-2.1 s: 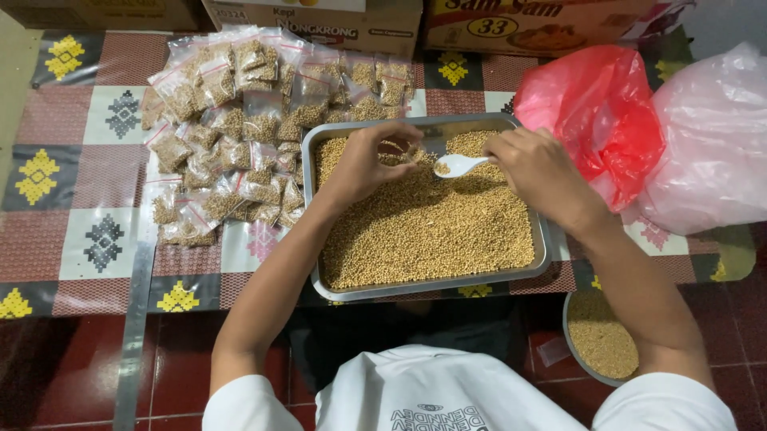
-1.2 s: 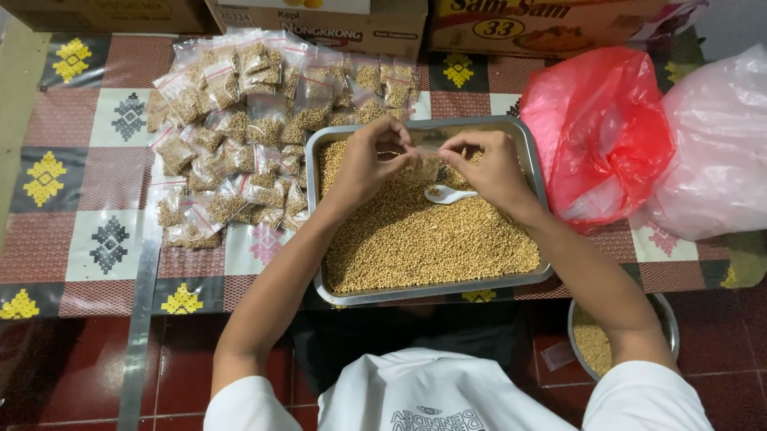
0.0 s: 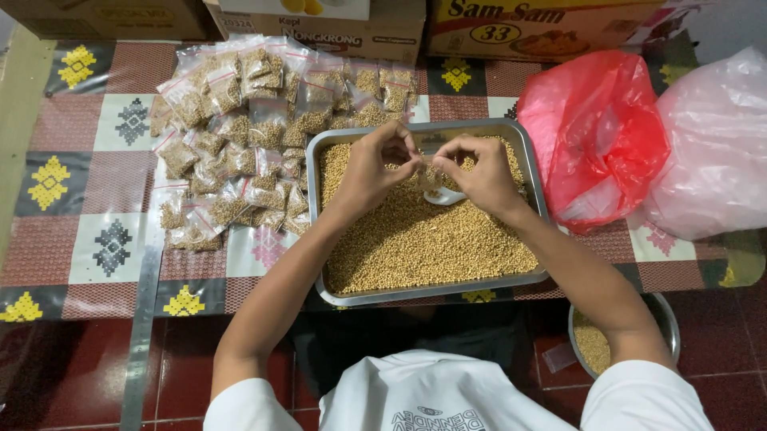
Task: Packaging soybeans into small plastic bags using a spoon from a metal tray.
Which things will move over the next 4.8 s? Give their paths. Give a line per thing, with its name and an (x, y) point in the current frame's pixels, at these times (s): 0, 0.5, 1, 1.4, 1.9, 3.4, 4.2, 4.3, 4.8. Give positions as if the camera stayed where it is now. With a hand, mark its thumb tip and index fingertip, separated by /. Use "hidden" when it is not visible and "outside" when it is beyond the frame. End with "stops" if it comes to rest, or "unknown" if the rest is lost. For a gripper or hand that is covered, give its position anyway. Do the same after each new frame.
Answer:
small clear zip bag: (428, 174) (429, 168) (429, 172) (416, 150) (228, 119) hidden (225, 100) stops
small clear zip bag: hidden hidden hidden hidden hidden (589, 73) (441, 142) (442, 146) (448, 150)
left hand: (422, 162)/(412, 147) (422, 173)/(419, 151) (421, 175)/(421, 153) (411, 154)/(405, 133) (216, 102)/(220, 102) (272, 75)/(271, 75) (432, 142)/(446, 126) (436, 143)/(448, 125) (444, 139)/(447, 126)
right hand: (436, 162)/(436, 162) (435, 147)/(433, 150) (438, 154)/(437, 159) (444, 143)/(441, 143) (621, 135)/(613, 138) (588, 89)/(608, 69) (462, 133)/(457, 133) (461, 142)/(457, 139) (459, 154)/(462, 149)

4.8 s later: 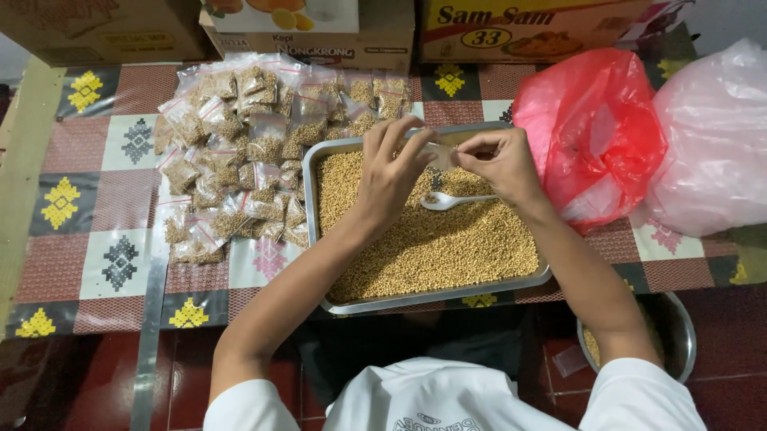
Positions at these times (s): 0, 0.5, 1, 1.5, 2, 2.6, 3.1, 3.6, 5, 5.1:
white plastic spoon: (446, 201) (446, 201) (446, 201) (446, 201) (446, 201) (442, 200) (445, 182) (450, 163) (464, 161) (459, 161)
small clear zip bag: (439, 156) (446, 151) (452, 160) (456, 162) (460, 163) (407, 143) (397, 141) (401, 143) (413, 173) (413, 173)
left hand: (435, 146)/(436, 133) (438, 164)/(441, 156) (452, 170)/(456, 146) (451, 173)/(458, 152) (455, 172)/(457, 153) (418, 152)/(415, 130) (413, 149)/(406, 123) (414, 155)/(409, 129) (428, 183)/(421, 137) (427, 182)/(421, 136)
right hand: (450, 160)/(454, 154) (444, 160)/(451, 161) (449, 151)/(453, 157) (453, 158)/(448, 146) (440, 168)/(444, 157) (462, 187)/(457, 182) (471, 182)/(468, 176) (472, 159)/(469, 149) (499, 149)/(487, 142) (492, 148)/(482, 141)

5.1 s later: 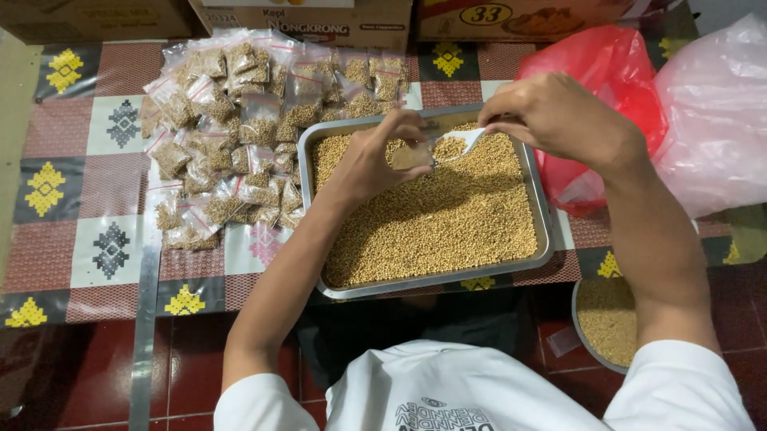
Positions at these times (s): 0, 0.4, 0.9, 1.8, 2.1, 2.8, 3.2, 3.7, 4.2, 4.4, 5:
white plastic spoon: (460, 142) (446, 145) (453, 111) (447, 177) stops
small clear zip bag: (412, 156) (415, 153) (413, 152) (427, 162) (427, 161) (432, 163) (431, 160) (428, 170) (429, 155) (359, 94) hidden
left hand: (427, 166)/(421, 117) (426, 163)/(418, 114) (421, 157)/(417, 119) (419, 152)/(414, 124) (416, 150)/(409, 127) (425, 153)/(421, 131) (427, 178)/(424, 157) (428, 185)/(425, 163) (424, 177)/(421, 147) (362, 112)/(345, 77) (214, 76)/(215, 80)
right hand: (494, 129)/(484, 122) (487, 115)/(494, 119) (512, 90)/(497, 76) (444, 158)/(441, 155) (439, 159)/(435, 154) (444, 157)/(442, 157) (445, 142)/(442, 153) (432, 163)/(434, 171) (449, 142)/(437, 150) (556, 79)/(559, 58) (601, 106)/(588, 109)

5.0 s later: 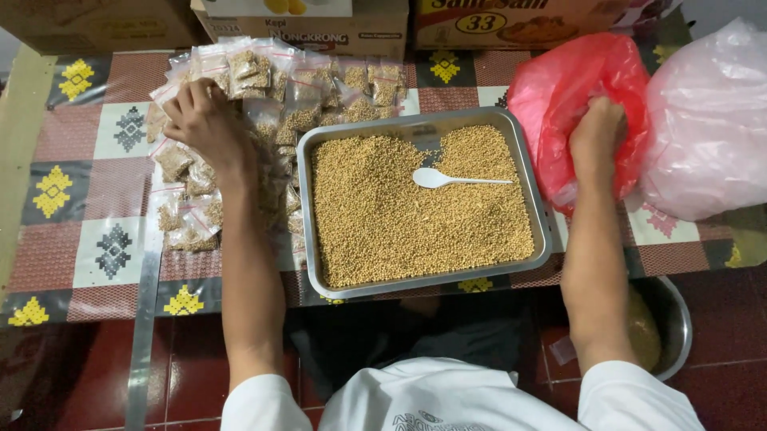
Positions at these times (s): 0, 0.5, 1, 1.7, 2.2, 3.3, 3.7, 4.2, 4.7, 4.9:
small clear zip bag: hidden (631, 63) (483, 90) (435, 140) (435, 144) (452, 151) (459, 147) (451, 149) (407, 123) (405, 122)
left hand: (217, 83)/(218, 87) (230, 85)/(215, 78) (248, 84)/(247, 66) (432, 133)/(435, 123) (431, 131)/(440, 119) (448, 155)/(458, 139) (451, 160)/(461, 142) (452, 158)/(457, 137) (416, 133)/(416, 110) (416, 130)/(416, 106)
right hand: (596, 108)/(584, 112) (627, 82)/(641, 66) (495, 100)/(502, 84) (450, 139)/(444, 138) (450, 152)/(451, 144) (456, 138)/(456, 142) (451, 150)/(447, 135) (454, 141)/(444, 131) (465, 185)/(465, 180) (466, 181)/(465, 176)

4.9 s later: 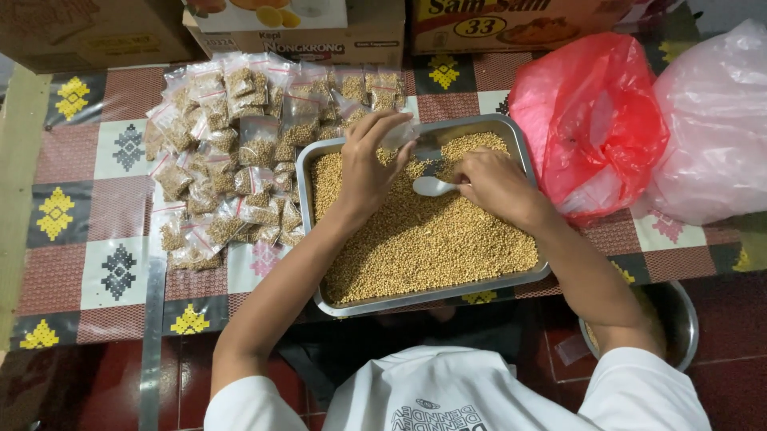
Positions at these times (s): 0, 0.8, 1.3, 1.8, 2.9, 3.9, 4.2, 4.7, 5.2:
white plastic spoon: (435, 187) (424, 178) (427, 182) (463, 152) (459, 168) (444, 195) stops
small clear zip bag: (401, 132) (394, 133) (404, 144) (414, 164) (414, 163) (426, 172) (430, 176) (432, 170) (431, 183)
left hand: (413, 139)/(412, 115) (407, 140)/(404, 113) (413, 152)/(412, 125) (421, 175)/(424, 148) (428, 173)/(425, 146) (425, 164)/(423, 151) (424, 169)/(423, 148) (426, 169)/(422, 149) (429, 191)/(424, 173)
right hand: (465, 187)/(464, 182) (446, 175)/(446, 174) (454, 173)/(449, 167) (498, 141)/(490, 137) (500, 158)/(494, 153) (436, 171)/(435, 164) (434, 171)/(435, 167) (442, 168)/(443, 167) (434, 160)/(435, 174)

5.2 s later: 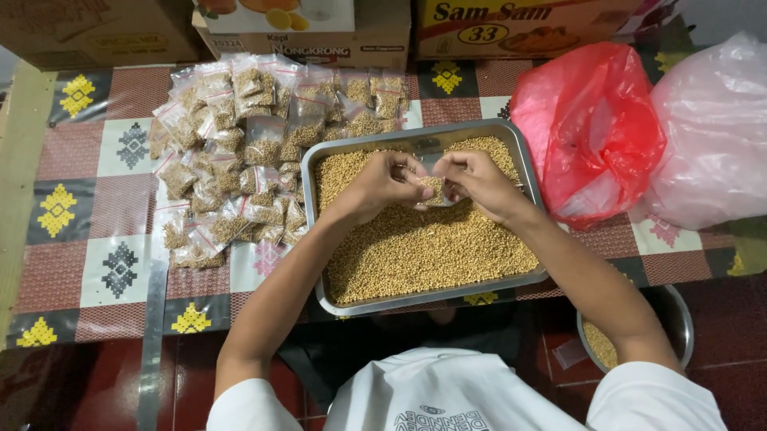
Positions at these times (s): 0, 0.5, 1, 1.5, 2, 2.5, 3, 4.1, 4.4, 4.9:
small clear zip bag: (433, 186) (430, 193) (382, 127) hidden hidden hidden hidden hidden hidden hidden
small clear zip bag: hidden hidden hidden hidden hidden (625, 93) (580, 84) (437, 150) (440, 155) (444, 140)
left hand: (430, 193)/(425, 176) (429, 202)/(425, 182) (377, 142)/(368, 117) (223, 97)/(229, 93) (238, 88)/(224, 87) (236, 88)/(225, 83) (252, 81)/(239, 77) (431, 140)/(441, 134) (436, 143)/(445, 140) (442, 146)/(441, 146)
right hand: (436, 163)/(436, 177) (431, 173)/(445, 188) (581, 98)/(579, 95) (583, 138)/(578, 124) (589, 135)/(580, 123) (626, 99)/(653, 66) (575, 100)/(598, 70) (450, 147)/(444, 147) (455, 146)/(446, 146) (454, 149)/(457, 147)

